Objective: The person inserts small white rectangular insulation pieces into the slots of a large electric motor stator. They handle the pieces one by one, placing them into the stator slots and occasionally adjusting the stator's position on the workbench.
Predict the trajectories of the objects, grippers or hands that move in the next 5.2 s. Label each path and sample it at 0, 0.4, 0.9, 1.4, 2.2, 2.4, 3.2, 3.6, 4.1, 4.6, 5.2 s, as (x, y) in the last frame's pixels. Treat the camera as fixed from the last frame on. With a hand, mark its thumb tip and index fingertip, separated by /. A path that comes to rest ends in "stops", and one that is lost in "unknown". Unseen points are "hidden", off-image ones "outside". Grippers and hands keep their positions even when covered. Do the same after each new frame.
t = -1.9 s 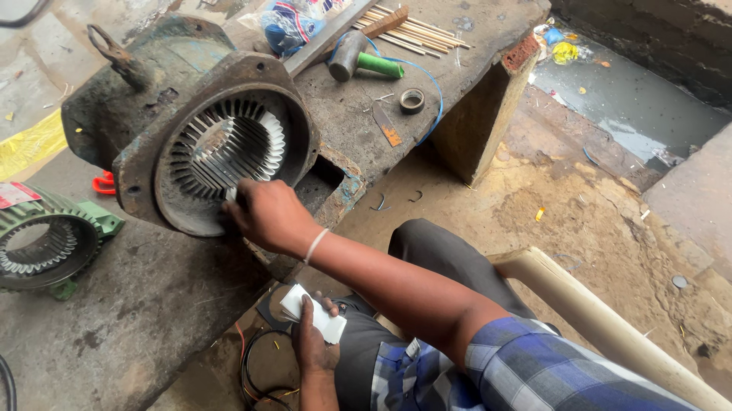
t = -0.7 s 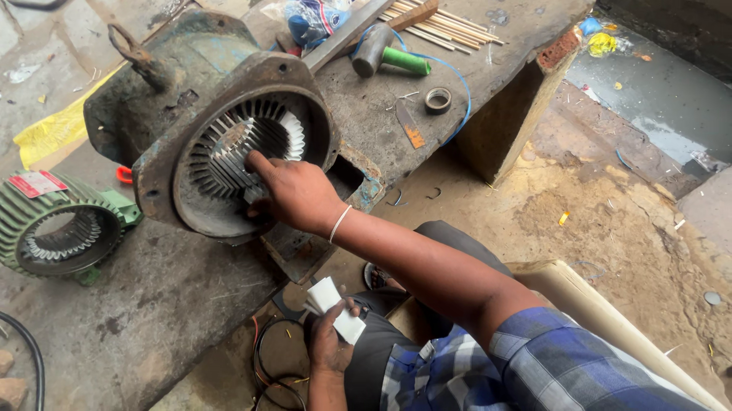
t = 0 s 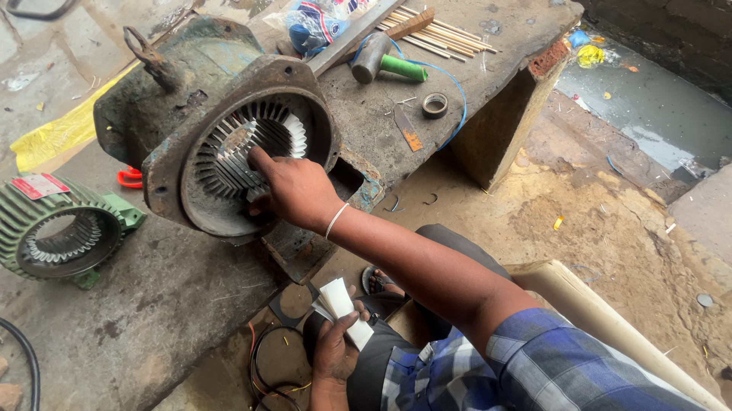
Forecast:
stack of white insulation pieces: (343, 312) (343, 313) (340, 311) (342, 311) (351, 314) (352, 314) (327, 319) (311, 322) (302, 322) (312, 315) (315, 315)
white insulation piece: hidden hidden hidden hidden hidden (369, 277) (363, 309) (350, 308) (293, 225) (270, 210) (260, 211)
left hand: (354, 312)/(353, 291) (350, 310)/(355, 291) (348, 307)/(351, 288) (350, 305)/(356, 290) (368, 309)/(365, 293) (369, 308)/(367, 294) (348, 313)/(353, 315) (328, 314)/(334, 307) (309, 309)/(321, 306) (321, 305)/(325, 292) (324, 306)/(331, 299)
right hand: (253, 209)/(255, 156) (255, 209)/(253, 174) (259, 211)/(256, 178) (257, 208)/(254, 179) (359, 297)/(361, 288) (364, 285)/(363, 283) (370, 327)/(365, 318) (364, 341)/(339, 326) (294, 267)/(280, 241) (257, 238)/(253, 209) (252, 233)/(249, 209)

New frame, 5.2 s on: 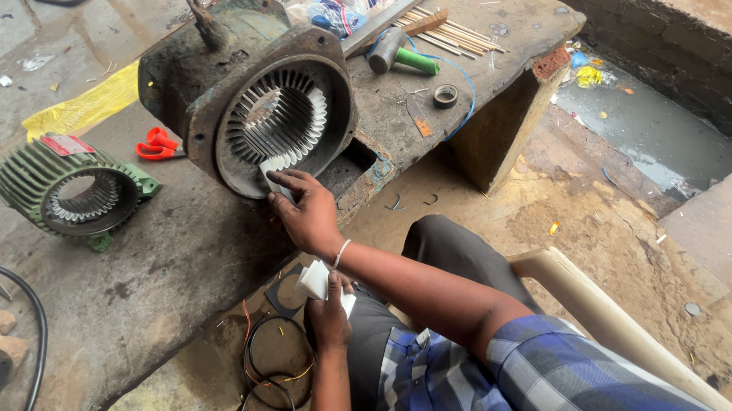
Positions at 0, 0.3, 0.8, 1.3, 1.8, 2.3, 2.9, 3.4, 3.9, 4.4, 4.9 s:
stack of white insulation pieces: (323, 284) (321, 284) (326, 284) (332, 280) (338, 280) (339, 282) (342, 282) (355, 278) (360, 283) (348, 279) (349, 284)
white insulation piece: (276, 183) (269, 174) (271, 167) (264, 165) (273, 165) (271, 163) (272, 161) (270, 161) stops
white insulation piece: hidden hidden hidden hidden hidden hidden hidden hidden hidden (395, 272) (373, 285)
left hand: (332, 275)/(338, 271) (330, 275)/(332, 265) (334, 272)/(344, 276) (341, 270)/(347, 263) (347, 272)/(352, 266) (348, 273)/(354, 267) (351, 270)/(358, 268) (366, 284)/(368, 268) (371, 281)/(375, 270) (367, 282)/(367, 277) (362, 283)/(358, 271)
right hand: (271, 196)/(269, 173) (274, 188)/(268, 168) (271, 183)/(284, 176) (266, 170)/(280, 172) (272, 185)/(286, 145) (262, 176)/(275, 136) (262, 177)/(274, 141) (263, 179)/(270, 135) (381, 267)/(380, 262) (390, 269)/(398, 265) (381, 295)/(378, 287)

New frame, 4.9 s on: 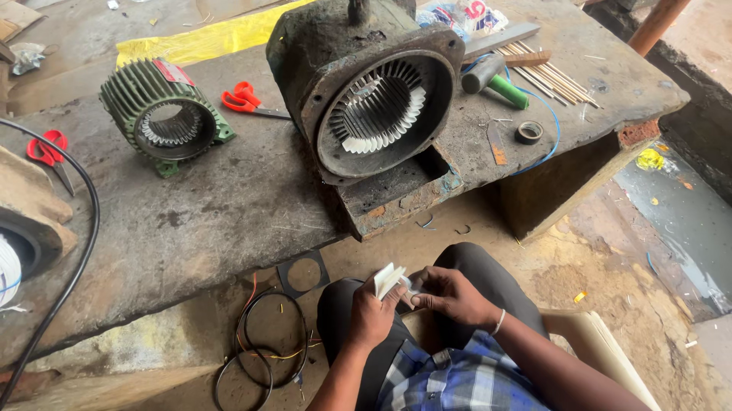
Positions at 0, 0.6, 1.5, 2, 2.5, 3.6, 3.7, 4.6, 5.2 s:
stack of white insulation pieces: (389, 281) (349, 277) (339, 273) (346, 270) (347, 271) (355, 270) (355, 270) (364, 269) (366, 270)
white insulation piece: (409, 290) (396, 279) (377, 175) (347, 156) (345, 153) (350, 143) stops
left hand: (403, 284)/(400, 272) (371, 277)/(374, 273) (354, 268)/(354, 255) (353, 265)/(360, 260) (355, 259)/(366, 265) (363, 261)/(368, 257) (363, 260)/(368, 256) (374, 262)/(380, 258) (376, 263)/(380, 259)
right hand: (415, 302)/(413, 293) (409, 307)/(389, 281) (384, 195)/(381, 167) (347, 176)/(354, 149) (349, 173)/(351, 142) (360, 156)/(364, 163) (358, 151)/(361, 157) (346, 146)/(353, 148) (345, 155)/(368, 120)

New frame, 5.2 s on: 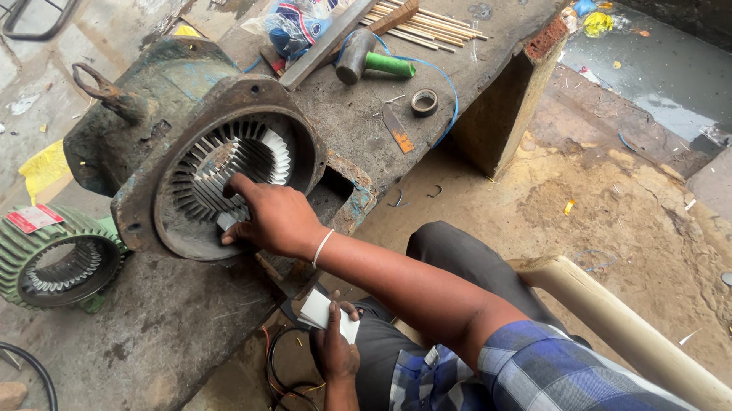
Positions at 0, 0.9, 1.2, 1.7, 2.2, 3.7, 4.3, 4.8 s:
stack of white insulation pieces: (326, 314) (343, 312) (362, 311) (342, 321) (336, 322) (310, 337) (301, 330) (312, 324)
white insulation piece: hidden hidden hidden (381, 317) (364, 327) (353, 325) (253, 173) (242, 164)
left hand: (331, 304)/(338, 293) (356, 311)/(360, 306) (384, 317)/(382, 302) (364, 325)/(362, 306) (350, 321)/(344, 311) (344, 334)/(340, 317) (318, 324)/(324, 308) (326, 321)/(335, 303)
right hand: (225, 241)/(233, 191) (356, 307)/(354, 286) (375, 315)/(383, 301) (381, 327)/(379, 319) (367, 349)/(350, 310) (355, 343)/(346, 316) (267, 180)/(248, 165) (258, 168)/(247, 168)

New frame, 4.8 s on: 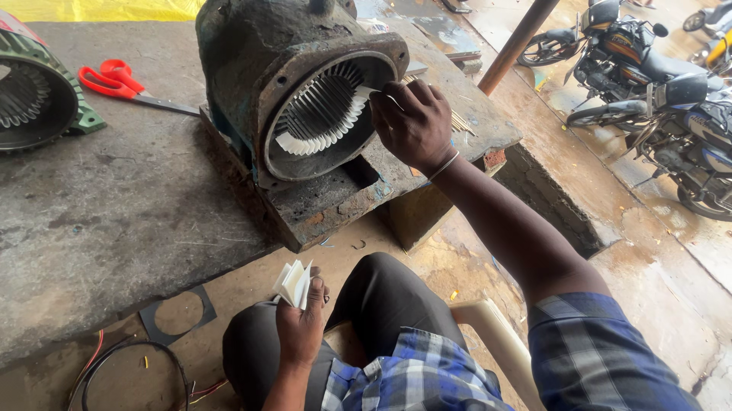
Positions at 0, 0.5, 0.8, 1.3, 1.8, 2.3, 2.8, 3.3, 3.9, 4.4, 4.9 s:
stack of white insulation pieces: (294, 284) (294, 283) (296, 283) (298, 283) (301, 283) (303, 283) (306, 283) (307, 284) (310, 285) (315, 286) (330, 296)
left hand: (318, 281)/(321, 273) (316, 281)/(322, 275) (318, 282)/(323, 277) (320, 283)/(327, 280) (323, 284)/(328, 277) (326, 283)/(333, 279) (327, 283)/(334, 280) (328, 285)/(336, 280) (328, 286)/(336, 280) (334, 289)/(338, 282) (347, 306)/(346, 303)
right hand: (372, 106)/(372, 100) (370, 113)/(367, 98) (363, 121)/(359, 96) (354, 117)/(349, 102) (374, 119)/(376, 111) (370, 112)/(361, 106) (367, 95)/(355, 96) (363, 86)/(349, 76) (361, 83)/(354, 79) (356, 92)/(353, 80) (370, 295)/(364, 265)

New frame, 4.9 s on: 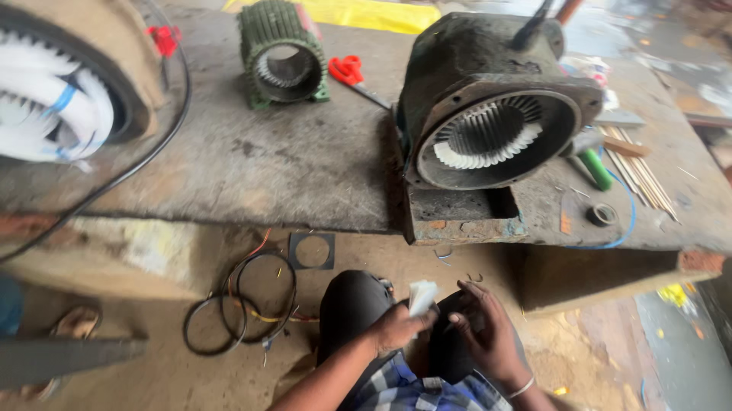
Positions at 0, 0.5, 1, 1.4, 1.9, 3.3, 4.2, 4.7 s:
stack of white insulation pieces: (421, 299) (438, 353) (438, 352) (438, 349) (417, 336) (387, 20) (388, 13) (411, 54)
left hand: (432, 316)/(432, 314) (424, 315)/(449, 329) (435, 352)/(447, 346) (444, 352)/(452, 348) (424, 322)/(432, 325) (395, 37)/(397, 33) (399, 22)/(400, 13) (415, 60)/(420, 62)
right hand: (454, 314)/(461, 285) (450, 341)/(446, 314) (458, 360)/(459, 325) (448, 337)/(447, 327) (426, 346)/(437, 302) (590, 215)/(619, 197) (609, 244)/(624, 236) unknown

